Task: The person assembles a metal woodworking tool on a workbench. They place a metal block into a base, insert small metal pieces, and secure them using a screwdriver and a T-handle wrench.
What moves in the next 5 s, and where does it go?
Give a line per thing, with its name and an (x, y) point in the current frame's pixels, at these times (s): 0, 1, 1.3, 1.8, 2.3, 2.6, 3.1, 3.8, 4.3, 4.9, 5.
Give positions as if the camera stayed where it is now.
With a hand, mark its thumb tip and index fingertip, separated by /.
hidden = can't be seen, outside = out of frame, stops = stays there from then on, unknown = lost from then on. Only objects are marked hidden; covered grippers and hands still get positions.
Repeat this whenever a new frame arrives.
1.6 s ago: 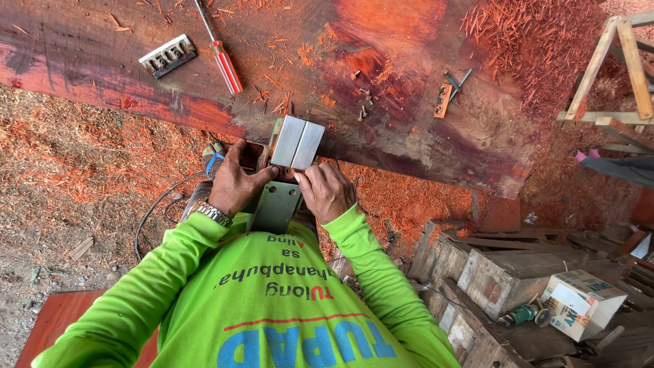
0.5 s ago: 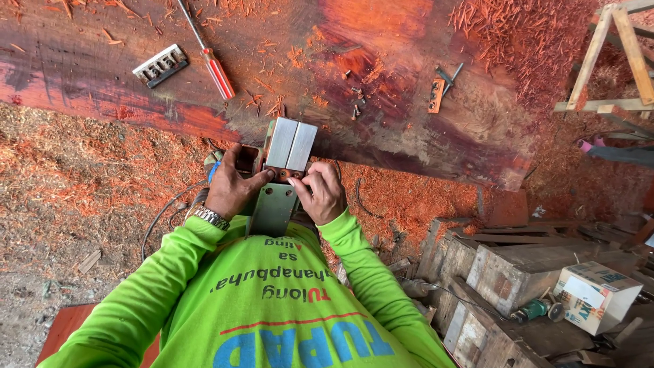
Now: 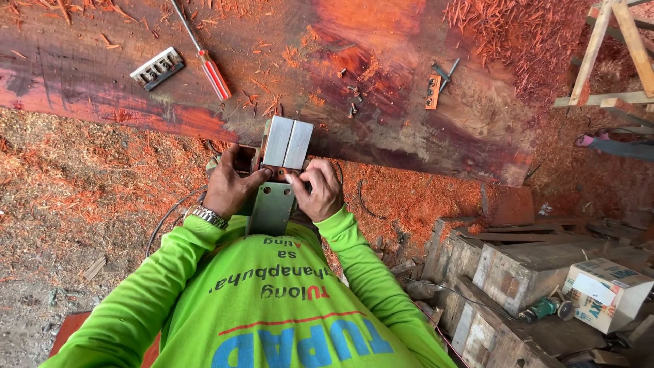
right hand: (291, 175)/(303, 182) (290, 176)/(293, 180) (289, 176)/(303, 186) (291, 175)/(301, 183) (291, 173)/(301, 182) (288, 177)/(298, 181) (290, 174)/(298, 174) stops

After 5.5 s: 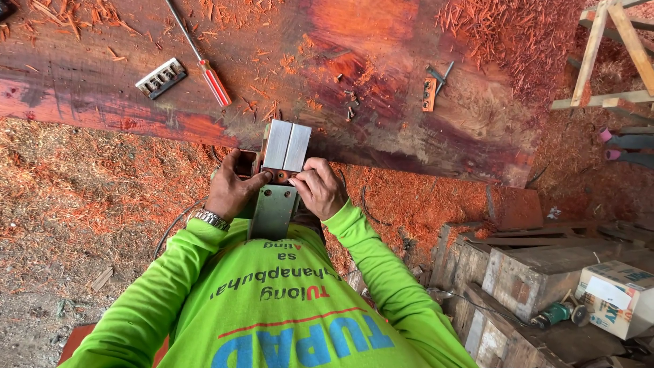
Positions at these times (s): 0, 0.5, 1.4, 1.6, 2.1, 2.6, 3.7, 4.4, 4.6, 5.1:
right hand: (292, 178)/(299, 177) (294, 177)/(297, 175) (293, 177)/(296, 177) (293, 177)/(295, 177) (294, 177)/(296, 179) (292, 176)/(294, 177) (307, 163)/(311, 159) (266, 179)/(264, 177) (267, 178)/(268, 176) (261, 175)/(277, 177)

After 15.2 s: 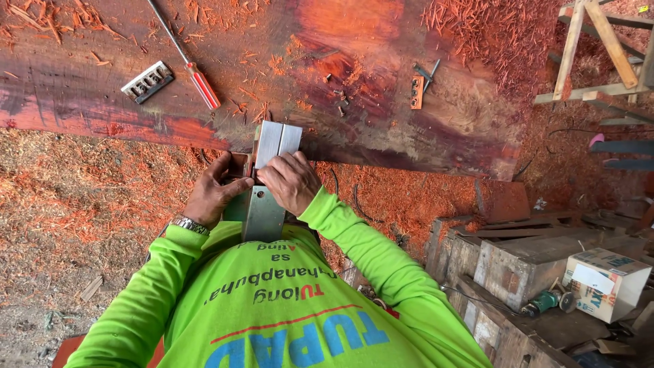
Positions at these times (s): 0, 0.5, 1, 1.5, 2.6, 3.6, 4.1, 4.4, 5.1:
small dark metal bolt: (341, 111) (341, 111) (342, 115) (367, 112) (298, 176) (284, 180) (275, 180) hidden hidden
left hand: (259, 184)/(246, 162) (259, 183)/(247, 165) (258, 186)/(246, 166) (255, 188)/(234, 159) (267, 190)/(252, 158) (221, 163)/(225, 185) (252, 182)/(241, 166) (254, 182)/(247, 164) (261, 183)/(247, 155)
right hand: (259, 173)/(266, 174) (260, 173)/(264, 174) (342, 125)/(353, 116) (371, 117)/(373, 110) (307, 179)/(307, 169) (295, 182)/(291, 179) (280, 181)/(277, 176) (276, 177)/(281, 181) (268, 176)/(278, 178)

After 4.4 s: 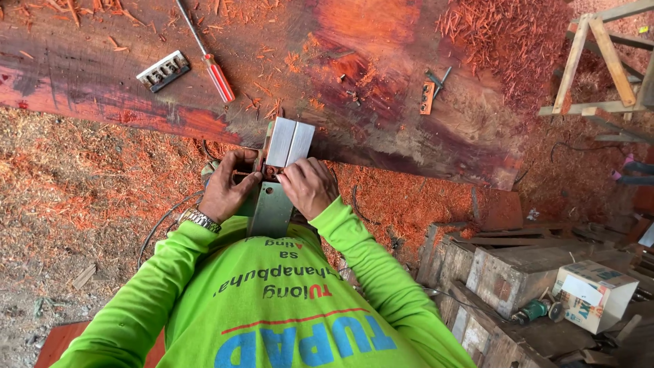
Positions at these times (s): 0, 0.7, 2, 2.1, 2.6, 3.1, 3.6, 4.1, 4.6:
left hand: (261, 176)/(254, 158) (269, 177)/(255, 149) (266, 176)/(253, 149) (267, 175)/(253, 149) (269, 177)/(255, 149) (261, 172)/(249, 144) (264, 175)/(250, 143) (262, 172)/(249, 141) (260, 165)/(245, 133)
right hand: (284, 172)/(288, 176) (276, 171)/(286, 173) (274, 171)/(288, 181) (277, 171)/(285, 176) (274, 172)/(280, 172) (278, 165)/(283, 167) (274, 172)/(284, 171) (274, 170)/(282, 168) (274, 161)/(285, 162)

